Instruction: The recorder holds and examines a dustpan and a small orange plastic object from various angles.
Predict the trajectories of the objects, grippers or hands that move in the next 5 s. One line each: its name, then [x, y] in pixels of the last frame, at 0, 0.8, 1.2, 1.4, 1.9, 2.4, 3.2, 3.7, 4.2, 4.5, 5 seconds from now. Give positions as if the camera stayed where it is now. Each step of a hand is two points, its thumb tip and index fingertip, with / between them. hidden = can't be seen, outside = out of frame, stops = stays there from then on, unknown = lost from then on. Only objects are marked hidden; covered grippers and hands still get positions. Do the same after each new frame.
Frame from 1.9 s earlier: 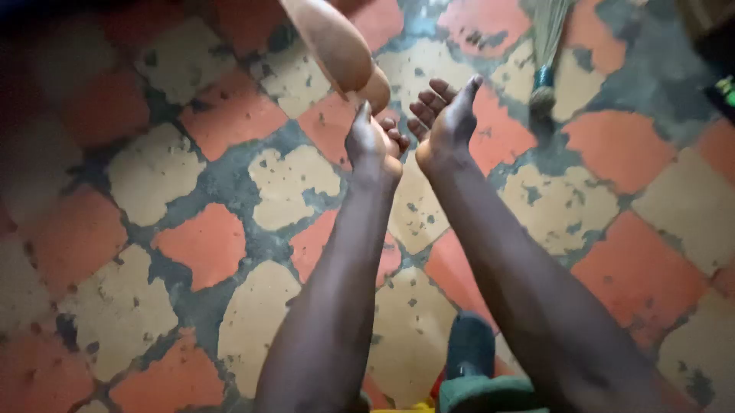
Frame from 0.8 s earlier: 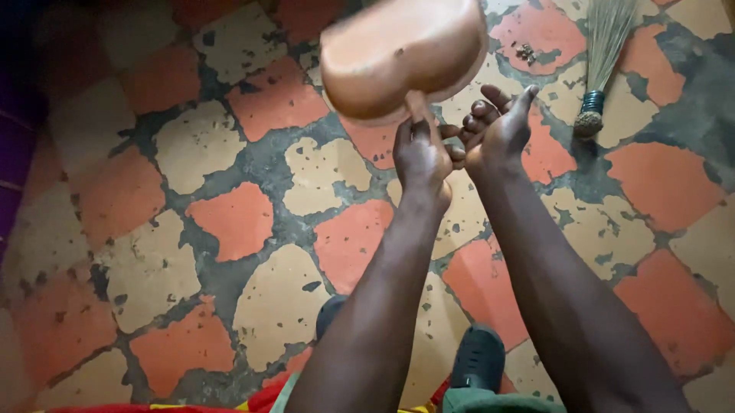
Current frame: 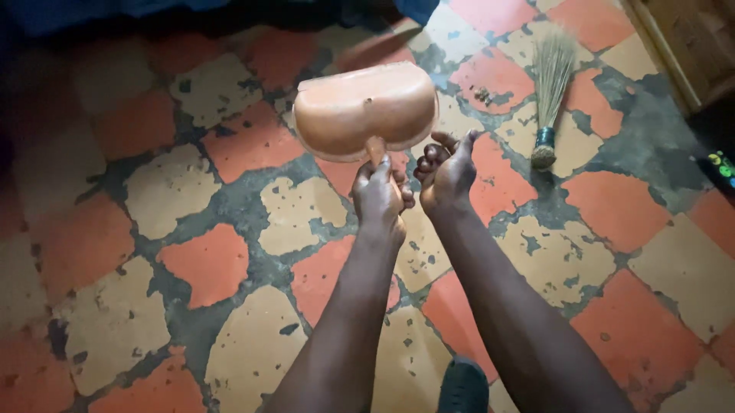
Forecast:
orange plastic dustpan: [367, 112] [363, 95] [359, 97] [365, 101] [333, 143] [348, 109] [327, 67] outside outside outside outside
left hand: [382, 155]/[389, 161] [380, 152]/[385, 162] [391, 167]/[384, 168] [388, 173]/[387, 183] [376, 182]/[393, 174] [358, 176]/[376, 172] [344, 150]/[356, 168] outside/[316, 18] outside outside outside
right hand: [477, 134]/[436, 138] [454, 138]/[437, 152] [459, 140]/[442, 152] [462, 139]/[443, 149] [459, 147]/[434, 156] [455, 147]/[429, 155] [462, 144]/[446, 163] outside/[453, 16] outside outside outside

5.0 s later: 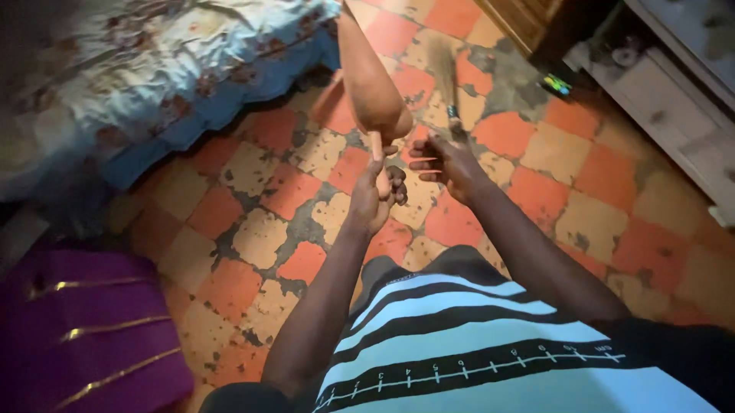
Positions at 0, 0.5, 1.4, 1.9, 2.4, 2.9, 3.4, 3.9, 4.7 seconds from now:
orange plastic dustpan: [372, 86] [401, 85] [466, 97] [422, 112] [381, 54] [340, 77] [362, 62] [414, 93] [319, 276]
left hand: [378, 157]/[395, 152] [396, 163]/[414, 176] [407, 175]/[416, 186] [359, 194]/[372, 196] [297, 181]/[313, 177] [292, 174]/[307, 172] [278, 182]/[296, 183] [285, 197]/[303, 201] [254, 379]/[273, 362]
right hand: [434, 131]/[417, 147] [413, 150]/[406, 163] [446, 163]/[440, 159] [453, 160]/[461, 145] [418, 122]/[432, 113] [405, 137]/[406, 121] [406, 143]/[396, 143] [445, 158]/[434, 154] [378, 255]/[370, 255]

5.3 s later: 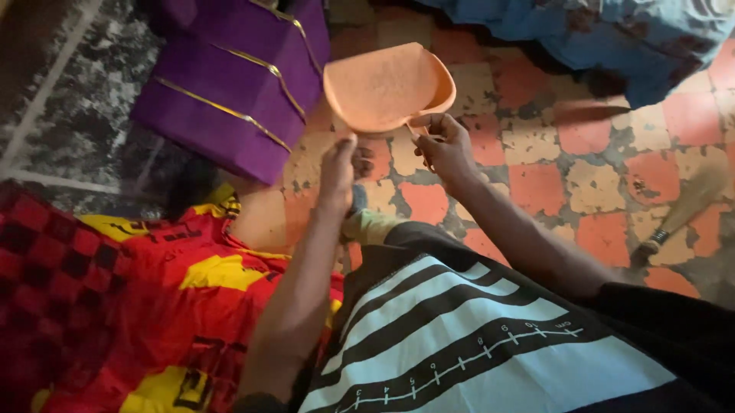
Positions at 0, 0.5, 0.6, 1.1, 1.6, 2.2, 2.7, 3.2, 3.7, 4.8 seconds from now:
orange plastic dustpan: [388, 91] outside outside outside [303, 27] [293, 35] [296, 30] [296, 30] [296, 30] [313, 59]
left hand: [350, 136]/[359, 144] [368, 44]/[377, 64] [366, 33]/[373, 42] [338, 25]/[346, 30] [305, 50]/[302, 42] [275, 47]/[278, 58] [314, 26]/[318, 35] outside outside [306, 83]/[301, 92]
right hand: [416, 135]/[418, 125] [383, 43]/[388, 28] [373, 29]/[377, 17] outside/[357, 6] [352, 11]/[350, 21] outside/[348, 3] outside/[368, 8] [398, 37]/[400, 37] [420, 34]/[422, 30] outside

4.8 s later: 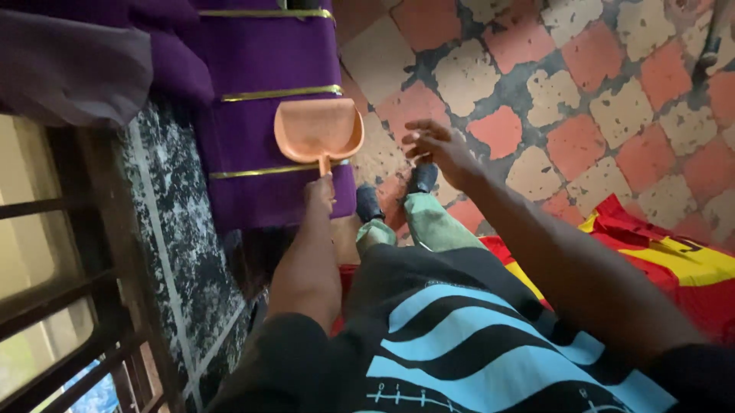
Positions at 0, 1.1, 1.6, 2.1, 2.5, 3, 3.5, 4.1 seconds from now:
orange plastic dustpan: [318, 132] [460, 57] [531, 98] [590, 97] [554, 71] [474, 59] [434, 74] [359, 113]
left hand: [331, 171]/[331, 182] [429, 112]/[428, 120] [476, 153]/[473, 157] [401, 98]/[408, 107] [401, 110]/[409, 117] [426, 129]/[432, 135] [443, 133]/[451, 152] [351, 134]/[361, 140]
right hand: [418, 135]/[409, 127] [473, 121]/[451, 121] [485, 134]/[478, 128] [524, 145]/[522, 135] [499, 137]/[493, 129] [485, 128]/[464, 134] [458, 132]/[451, 124] [399, 135]/[399, 145]

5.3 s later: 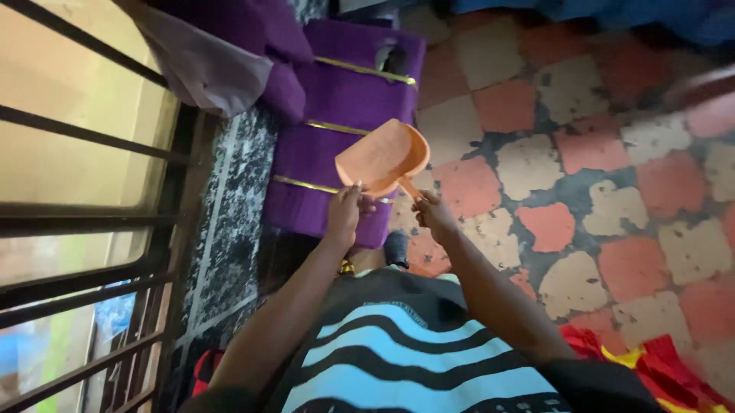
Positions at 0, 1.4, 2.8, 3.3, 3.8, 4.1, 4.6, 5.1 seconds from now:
orange plastic dustpan: [382, 159] [433, 209] [350, 197] [396, 191] [453, 225] [456, 226] [378, 193] [345, 195]
left hand: [357, 183]/[367, 189] [446, 253]/[447, 255] [361, 221]/[355, 219] [391, 224]/[388, 222] [437, 252]/[435, 258] [437, 251]/[436, 254] [377, 212]/[375, 220] [351, 203]/[352, 207]
right hand: [419, 197]/[413, 193] [458, 272]/[446, 264] [454, 259]/[447, 260] [434, 255]/[426, 252] stops

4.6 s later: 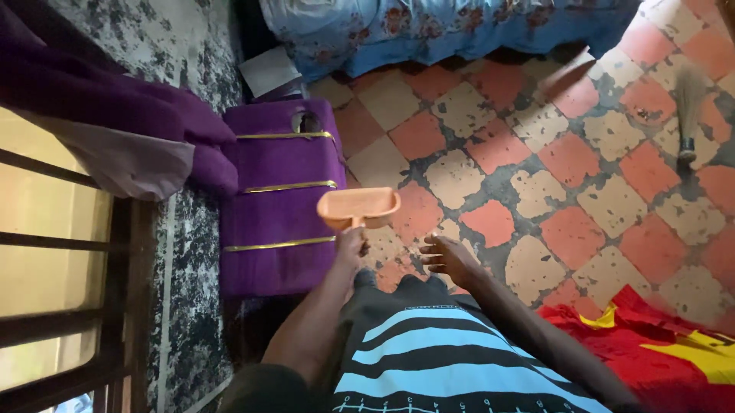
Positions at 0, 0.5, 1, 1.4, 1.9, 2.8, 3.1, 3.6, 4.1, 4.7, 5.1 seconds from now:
orange plastic dustpan: [358, 208] [328, 222] [332, 221] [332, 218] [332, 221] [329, 218] [333, 220] [408, 175] [466, 186] [471, 185] [441, 175]
left hand: [363, 226]/[364, 234] [336, 228]/[338, 231] [345, 229]/[331, 219] [335, 223]/[329, 220] [338, 232]/[333, 231] [326, 218]/[331, 219] [341, 226]/[341, 227] [404, 230]/[401, 220] [425, 239]/[427, 235] [411, 214]/[414, 222] [428, 215]/[433, 223]
right hand: [436, 236]/[425, 241] [434, 235]/[426, 241] [434, 233]/[425, 238] [432, 234]/[423, 239] [433, 232]/[421, 239] [433, 236]/[425, 240] [435, 235]/[425, 240] [438, 224]/[423, 235] [440, 225]/[435, 222] [464, 222]/[455, 228] [443, 220]/[435, 221]

